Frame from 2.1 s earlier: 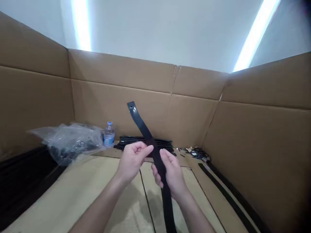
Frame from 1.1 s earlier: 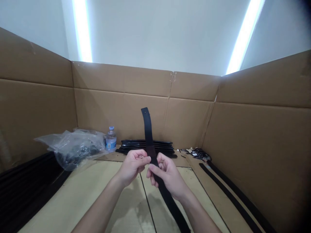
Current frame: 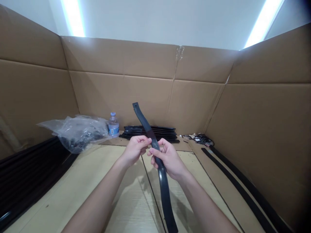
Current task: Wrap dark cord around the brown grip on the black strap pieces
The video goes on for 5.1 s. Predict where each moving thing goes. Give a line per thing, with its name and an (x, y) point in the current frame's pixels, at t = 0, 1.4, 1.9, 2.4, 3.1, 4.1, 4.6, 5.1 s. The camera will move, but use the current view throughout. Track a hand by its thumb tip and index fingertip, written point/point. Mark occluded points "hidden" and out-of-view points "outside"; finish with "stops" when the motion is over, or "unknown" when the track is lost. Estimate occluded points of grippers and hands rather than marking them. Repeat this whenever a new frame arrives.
thin dark cord: (153, 193) (158, 208) (163, 218) (162, 212) (160, 210) (157, 209) (156, 204) (154, 200)
right hand: (151, 148)/(156, 148) (151, 149)/(151, 149) (155, 142)/(157, 147) (153, 156)/(160, 150) (153, 145)/(159, 147) (153, 149)/(159, 148) (149, 154)/(156, 149) (152, 153)/(152, 150)

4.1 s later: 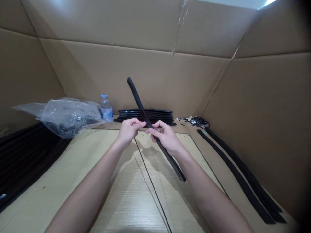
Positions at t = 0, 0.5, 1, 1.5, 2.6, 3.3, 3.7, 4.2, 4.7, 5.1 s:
thin dark cord: (153, 184) (152, 181) (150, 178) stops
right hand: (149, 130)/(154, 129) (144, 136)/(151, 131) (147, 135)/(148, 132) (150, 126)/(152, 130) (146, 134)/(148, 134) (147, 131)/(146, 132) (152, 123)/(152, 130) (145, 134)/(153, 132) (154, 122)/(152, 134) (152, 124)/(152, 135)

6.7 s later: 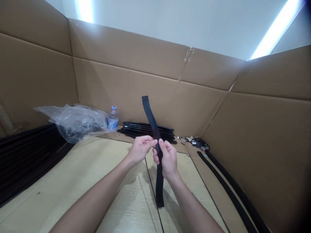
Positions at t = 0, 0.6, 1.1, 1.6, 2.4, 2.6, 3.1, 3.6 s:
curved black strap with brown grip: (158, 144) (156, 146) (154, 141) (155, 139) (156, 141) (154, 139) (153, 141) (151, 139)
thin dark cord: (154, 195) (151, 196) (157, 214) (156, 211) (158, 213) (158, 217) (157, 219) (155, 210)
left hand: (158, 140)/(155, 147) (155, 142)/(148, 146) (151, 136)/(144, 142) (155, 138)/(146, 143) (155, 140)/(148, 146) (154, 139)/(146, 145) stops
right hand: (161, 140)/(161, 148) (153, 149)/(154, 150) (157, 146)/(155, 141) (154, 149)/(158, 146) (153, 154)/(159, 147) (158, 152)/(161, 145) (154, 150)/(154, 144) (153, 146)/(153, 142)

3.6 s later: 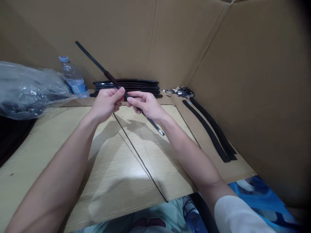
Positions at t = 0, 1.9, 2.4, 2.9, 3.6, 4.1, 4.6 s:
curved black strap with brown grip: (122, 91) (79, 58) (66, 54) (53, 51) (48, 50) (44, 47) (92, 69)
thin dark cord: (139, 156) (122, 166) (118, 162) (115, 160) (113, 164) (110, 167) (119, 174)
left hand: (125, 89)/(121, 101) (92, 65)/(65, 83) unknown
right hand: (126, 99)/(126, 96) (175, 199)/(175, 186) (173, 194)/(171, 192) (179, 194)/(177, 195) (179, 186)/(179, 191) unknown

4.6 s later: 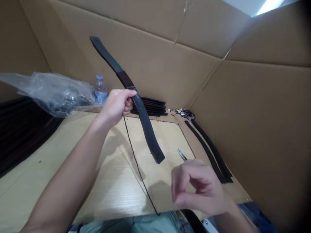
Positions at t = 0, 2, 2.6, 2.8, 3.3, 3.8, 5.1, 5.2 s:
curved black strap with brown grip: (133, 93) (143, 100) (147, 103) (144, 107) (147, 107) (147, 107) (145, 105) (145, 105)
thin dark cord: (138, 167) (148, 166) (146, 160) (145, 161) (146, 163) (146, 162) (146, 166) (146, 166)
left hand: (136, 94)/(125, 100) (147, 102)/(138, 109) (149, 102)/(140, 110) (148, 102)/(140, 111) (147, 104)/(139, 113) (148, 105)/(145, 114) (148, 106)/(141, 115) (148, 106)/(142, 115)

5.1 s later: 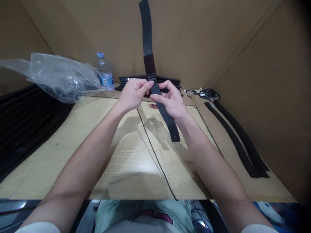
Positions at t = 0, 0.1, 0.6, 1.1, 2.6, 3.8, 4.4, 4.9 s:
curved black strap with brown grip: (153, 80) (153, 80) (155, 82) (152, 87) (148, 117) (153, 119) (152, 119) (151, 121)
thin dark cord: (155, 154) (156, 154) (160, 156) (159, 158) (155, 165) (155, 170) stops
left hand: (156, 81)/(148, 94) (156, 81)/(150, 94) (158, 83)/(149, 95) (152, 84)/(147, 96) (149, 116)/(146, 125) stops
right hand: (152, 94)/(159, 88) (151, 94)/(158, 88) (152, 95)/(154, 87) (156, 86)/(155, 92) (147, 122)/(153, 123) (149, 128)/(155, 124) (147, 125)/(152, 124) (148, 123)/(150, 120)

